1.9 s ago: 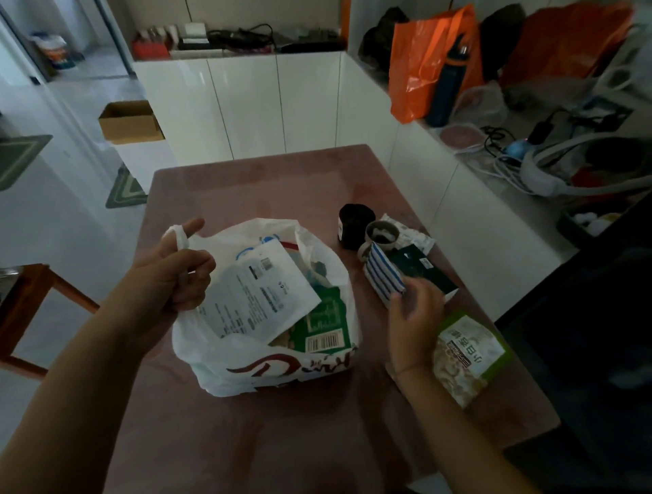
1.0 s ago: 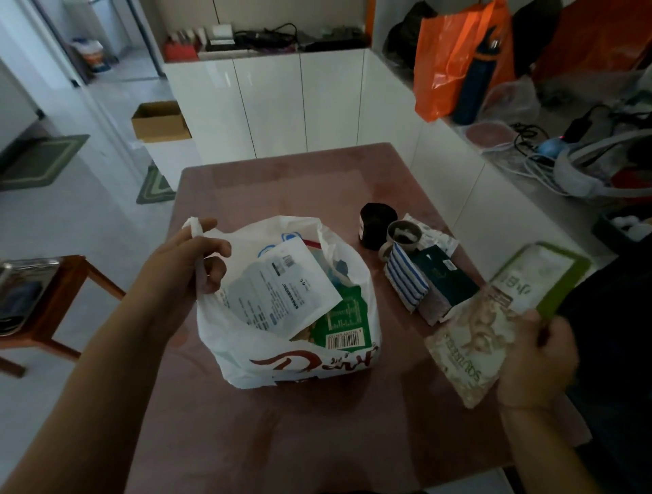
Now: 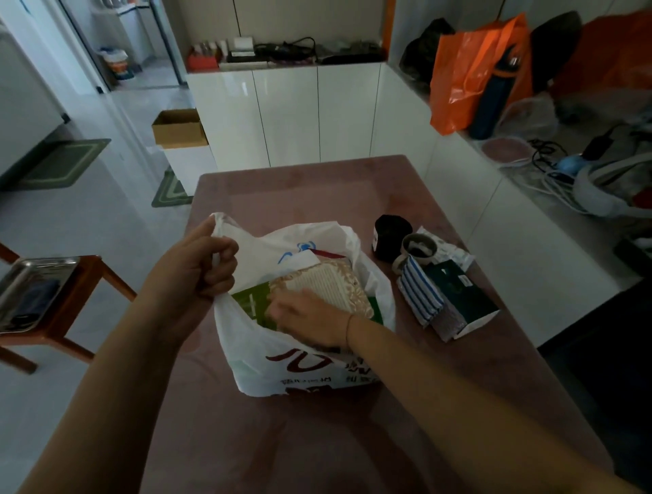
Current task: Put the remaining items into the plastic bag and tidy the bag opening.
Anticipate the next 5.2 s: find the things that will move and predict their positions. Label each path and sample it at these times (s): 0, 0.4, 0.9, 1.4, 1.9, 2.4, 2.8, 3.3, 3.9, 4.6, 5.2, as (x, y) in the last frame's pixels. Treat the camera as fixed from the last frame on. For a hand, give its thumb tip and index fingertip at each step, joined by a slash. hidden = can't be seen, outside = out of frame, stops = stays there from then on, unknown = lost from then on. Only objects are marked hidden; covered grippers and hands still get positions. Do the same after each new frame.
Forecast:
white Dove plastic bag: (304, 316) (309, 309) (315, 307) (316, 306) (308, 310) (303, 309) (311, 310) (310, 312) (308, 308) (309, 305) (302, 310)
blue striped cloth: (421, 291) (423, 295) (426, 299) (424, 282) (292, 267) (296, 251) stops
dark green tissue pack: (461, 297) (461, 297) (461, 297) (461, 297) (461, 297) (461, 297) (453, 293) (346, 231) (261, 298) stops
gray-brown mug: (418, 251) (418, 251) (418, 251) (418, 251) (418, 251) (418, 251) (418, 251) (418, 251) (418, 251) (418, 254) (353, 198)
left hand: (231, 245)/(233, 234) (214, 245)/(209, 230) (240, 253)/(227, 204) (251, 251)/(236, 204) (233, 245)/(220, 207) (223, 256)/(223, 208) (253, 262)/(247, 213) (219, 227)/(214, 252) (245, 250)/(229, 225) (247, 249)/(254, 214) (231, 245)/(222, 219)
right hand: (273, 307)/(270, 317) (389, 261)/(391, 236) (425, 308)/(462, 274) (422, 290)/(434, 285) (309, 259)/(296, 250) (344, 226)/(336, 213) (437, 315)/(477, 284) (338, 267)/(354, 202) (230, 301)/(279, 256) (413, 272)/(423, 249) (354, 219)/(358, 211)

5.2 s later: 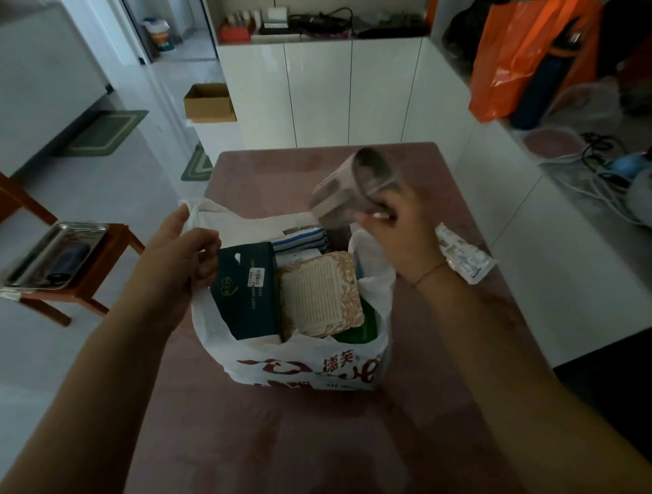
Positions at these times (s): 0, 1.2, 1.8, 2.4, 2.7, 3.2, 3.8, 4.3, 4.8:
white Dove plastic bag: (293, 304) (304, 300) (294, 294) (307, 297) (298, 295) (315, 288) (306, 293) (298, 299) (304, 291)
gray-brown mug: (354, 189) (325, 233) (377, 272) (368, 262) stops
white snack packet: (465, 254) hidden hidden (464, 248) (458, 247) (461, 248) (484, 243) (291, 252) (318, 286)
left hand: (214, 231)/(211, 202) (327, 244)/(316, 234) (373, 277)/(365, 265) (223, 219)/(199, 176) (211, 231)/(194, 201) (229, 229)/(225, 209) (205, 218)/(201, 198) (208, 203)/(205, 179) (217, 196)/(212, 173)
right hand: (354, 213)/(360, 203) (400, 225)/(395, 234) (399, 209)/(389, 206) (428, 236)/(431, 228) (424, 266)/(454, 238) (448, 256)/(461, 241) (485, 241)/(493, 243) (301, 263)/(301, 226) (427, 203)/(448, 184)

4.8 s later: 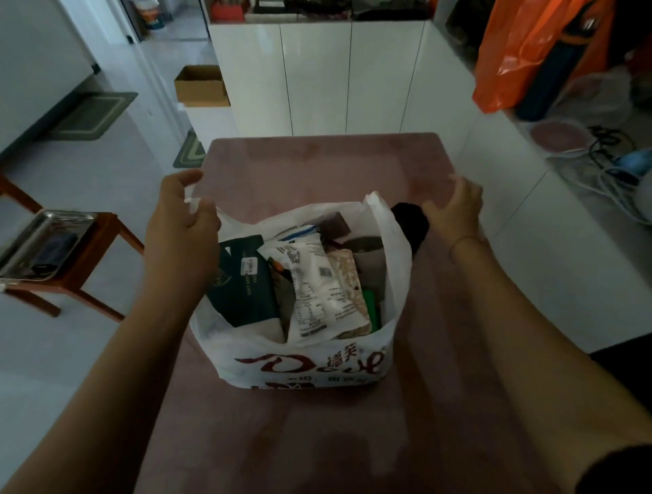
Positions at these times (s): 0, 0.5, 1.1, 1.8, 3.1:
white Dove plastic bag: (301, 297) (311, 289) (292, 314) (301, 315) (304, 308)
black roll with white label: (411, 225) (402, 220) (338, 185) (348, 266) (348, 266)
left hand: (205, 194)/(200, 168) (209, 199)/(201, 176) (204, 203)/(197, 177) (198, 207)/(198, 181) (286, 290)/(290, 240)
right hand: (428, 201)/(450, 181) (386, 233)/(401, 201) (325, 213)/(383, 173) (403, 228)/(397, 239) (315, 293)/(324, 257)

